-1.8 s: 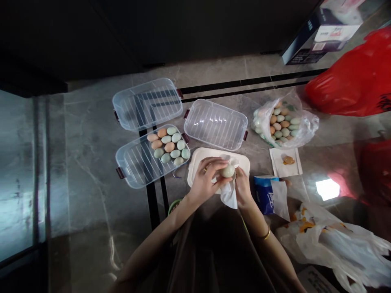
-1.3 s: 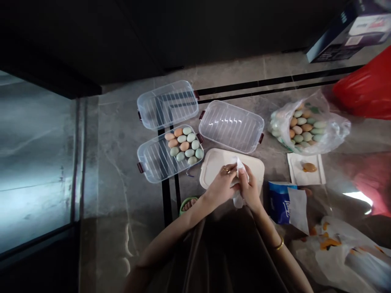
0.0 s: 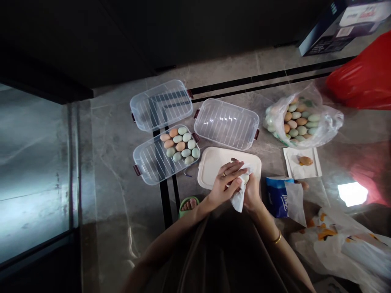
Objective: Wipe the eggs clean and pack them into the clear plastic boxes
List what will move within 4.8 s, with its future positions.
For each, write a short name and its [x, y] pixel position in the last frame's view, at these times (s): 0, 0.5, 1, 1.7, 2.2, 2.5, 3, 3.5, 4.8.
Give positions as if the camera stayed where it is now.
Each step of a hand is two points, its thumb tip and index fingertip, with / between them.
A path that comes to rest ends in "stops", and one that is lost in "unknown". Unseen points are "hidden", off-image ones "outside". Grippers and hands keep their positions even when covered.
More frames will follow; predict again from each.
pale green egg: [243, 177] [254, 179] [247, 174] [246, 174] [241, 177] [210, 173] [178, 165] stops
white tissue: [240, 192] [248, 189] [248, 169] [244, 190] [240, 193] [227, 187] stops
left hand: [240, 179]/[249, 171] [239, 178]/[245, 181] [247, 183]/[255, 170] [244, 181]/[250, 170] [239, 181]/[246, 170] [214, 178]/[208, 167] [182, 167]/[176, 166] [184, 164]/[178, 166] [173, 153]/[167, 153]
right hand: [244, 166]/[238, 169] [259, 167]/[249, 155] [256, 163]/[245, 157] [248, 162]/[243, 162] [244, 165]/[238, 165] [229, 166]/[225, 170] [228, 170]/[223, 176] [228, 170]/[223, 177] [228, 171]/[225, 179]

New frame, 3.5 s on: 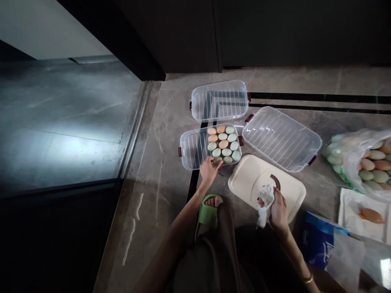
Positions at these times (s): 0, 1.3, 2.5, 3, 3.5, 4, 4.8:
left hand: [222, 161]/[215, 161] [214, 148]/[209, 146] [215, 148]/[212, 141] [216, 148]/[216, 141] [216, 147]/[215, 141] [214, 147]/[211, 141] [213, 137]/[214, 131]

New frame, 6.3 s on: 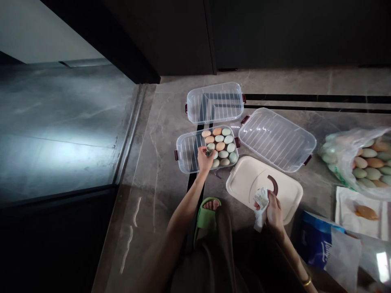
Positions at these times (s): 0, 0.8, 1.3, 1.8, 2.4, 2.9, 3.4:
white tissue: [261, 206] [260, 206] [260, 206] [267, 208] [342, 211] [356, 210] [354, 208]
left hand: [214, 151]/[206, 147] [210, 148]/[207, 146] [210, 148]/[206, 146] [206, 146]/[205, 143] [367, 171]/[365, 175] unknown
right hand: [268, 189]/[259, 191] [267, 189]/[258, 191] [267, 190]/[258, 191] [276, 189]/[267, 187] [366, 200]/[352, 193] [371, 201]/[362, 194] [372, 203]/[363, 196]

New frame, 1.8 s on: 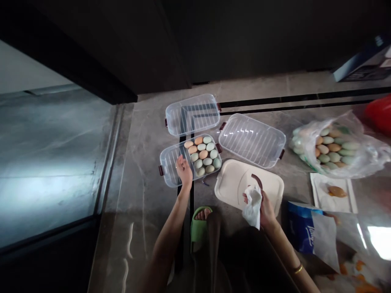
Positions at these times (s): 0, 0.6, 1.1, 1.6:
white tissue: [252, 206] [314, 195] [325, 192] [324, 190]
left hand: [189, 157]/[188, 154] [325, 156]/[325, 160] unknown
right hand: [257, 186]/[250, 186] [329, 182]/[319, 178] [335, 182]/[328, 177] [337, 184]/[329, 179]

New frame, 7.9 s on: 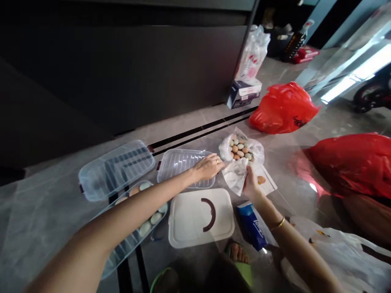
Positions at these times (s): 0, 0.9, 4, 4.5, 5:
white tissue: hidden [239, 166] [198, 187] [194, 197] [190, 208]
left hand: [220, 167]/[224, 170] [230, 145]/[231, 149] [194, 207]/[191, 194] [195, 213]/[190, 198] [193, 209]/[188, 195]

